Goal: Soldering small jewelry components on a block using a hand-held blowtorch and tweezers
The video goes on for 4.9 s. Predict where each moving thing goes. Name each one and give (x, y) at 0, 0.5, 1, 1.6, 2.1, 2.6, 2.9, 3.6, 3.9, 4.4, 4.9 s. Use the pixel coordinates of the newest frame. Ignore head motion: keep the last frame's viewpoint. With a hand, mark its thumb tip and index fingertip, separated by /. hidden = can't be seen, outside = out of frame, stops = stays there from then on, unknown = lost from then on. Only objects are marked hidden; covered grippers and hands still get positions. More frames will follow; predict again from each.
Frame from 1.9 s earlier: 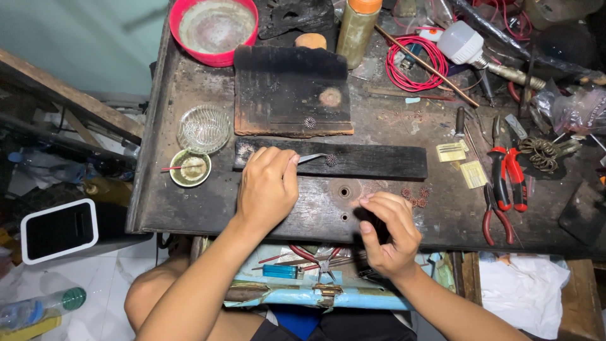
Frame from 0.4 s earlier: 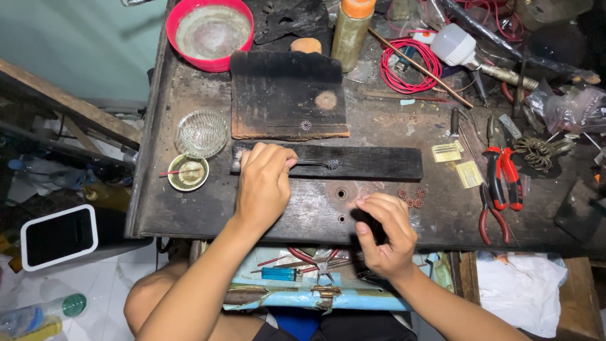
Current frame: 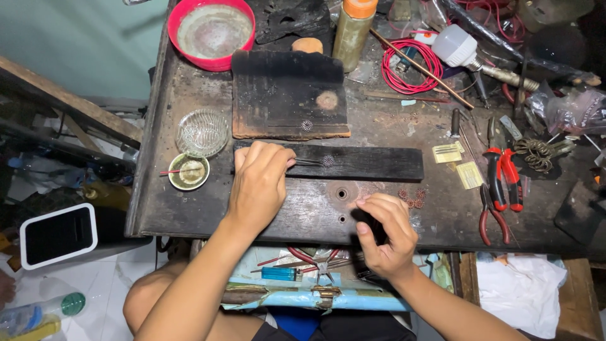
metal tweezers: (299, 161) (304, 155) (301, 164) (308, 154) (310, 152) (305, 155) (301, 158) (299, 159) (298, 158) (300, 157) (308, 157)
left hand: (293, 160)/(293, 161) (299, 153)/(297, 153) (295, 165)/(294, 164) (303, 153)/(302, 153) (304, 147)/(302, 148) (297, 151)/(297, 156) (293, 155)/(294, 160) (291, 156)/(292, 160) (290, 157)/(291, 160) (292, 154)/(293, 157) (304, 156)/(301, 156)
right hand: (358, 222)/(357, 205) (357, 223)/(356, 206) (357, 223)/(356, 206) (384, 217)/(366, 236) (381, 217)/(361, 222) (377, 216)/(359, 222) stops

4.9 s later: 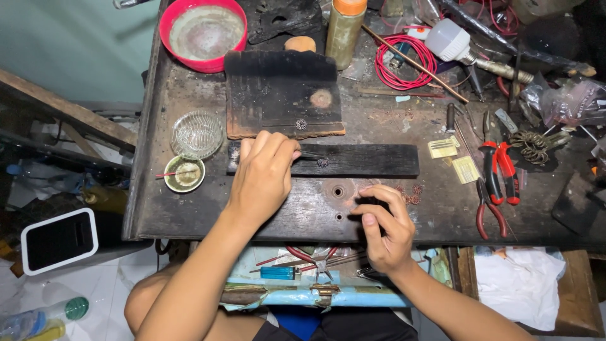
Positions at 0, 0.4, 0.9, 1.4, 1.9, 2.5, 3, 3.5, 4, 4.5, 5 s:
left hand: (299, 153)/(297, 153) (289, 155)/(289, 159) (290, 153)/(291, 158) (285, 155)/(286, 159) (289, 158)/(291, 159) (292, 159)/(293, 159) (287, 155)/(290, 159) stops

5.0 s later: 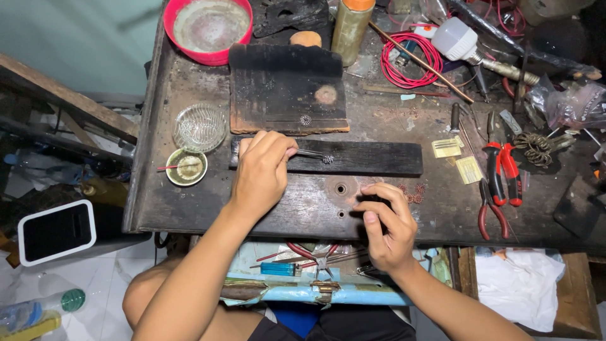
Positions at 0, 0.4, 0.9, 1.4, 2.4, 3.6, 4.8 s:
metal tweezers: (301, 152) (301, 152) (300, 152) (301, 151) (300, 151) (300, 151) (289, 144)
right hand: (370, 210)/(356, 212) (369, 211)/(355, 211) (369, 211)/(355, 211) (369, 211)/(355, 211) (368, 211)/(354, 211) (368, 209)/(368, 193) (367, 209)/(367, 193)

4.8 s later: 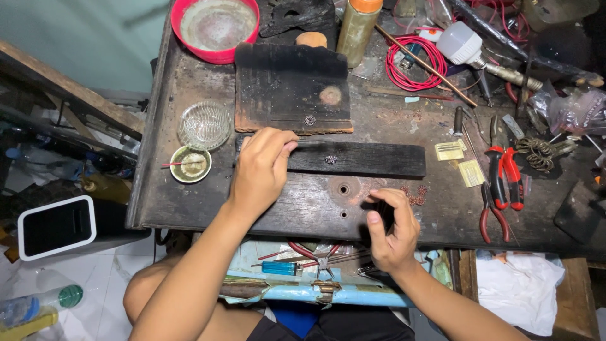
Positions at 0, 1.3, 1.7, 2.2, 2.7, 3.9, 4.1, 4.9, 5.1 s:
metal tweezers: (296, 144) (268, 212) (273, 210) (274, 209) (271, 206) (298, 167) stops
left hand: (294, 144)/(298, 143) (278, 209)/(273, 208) (281, 207)/(280, 207) (282, 206)/(281, 206) (278, 202)/(277, 202) (309, 165)/(304, 164) stops

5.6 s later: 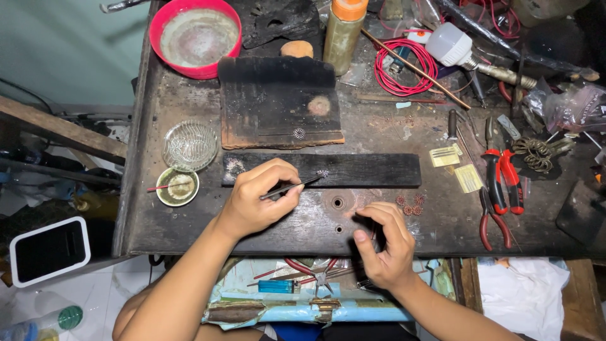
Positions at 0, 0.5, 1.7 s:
metal tweezers: (289, 188) (284, 189) (264, 213)
left hand: (300, 186)/(296, 183) (296, 187)/(290, 185) outside

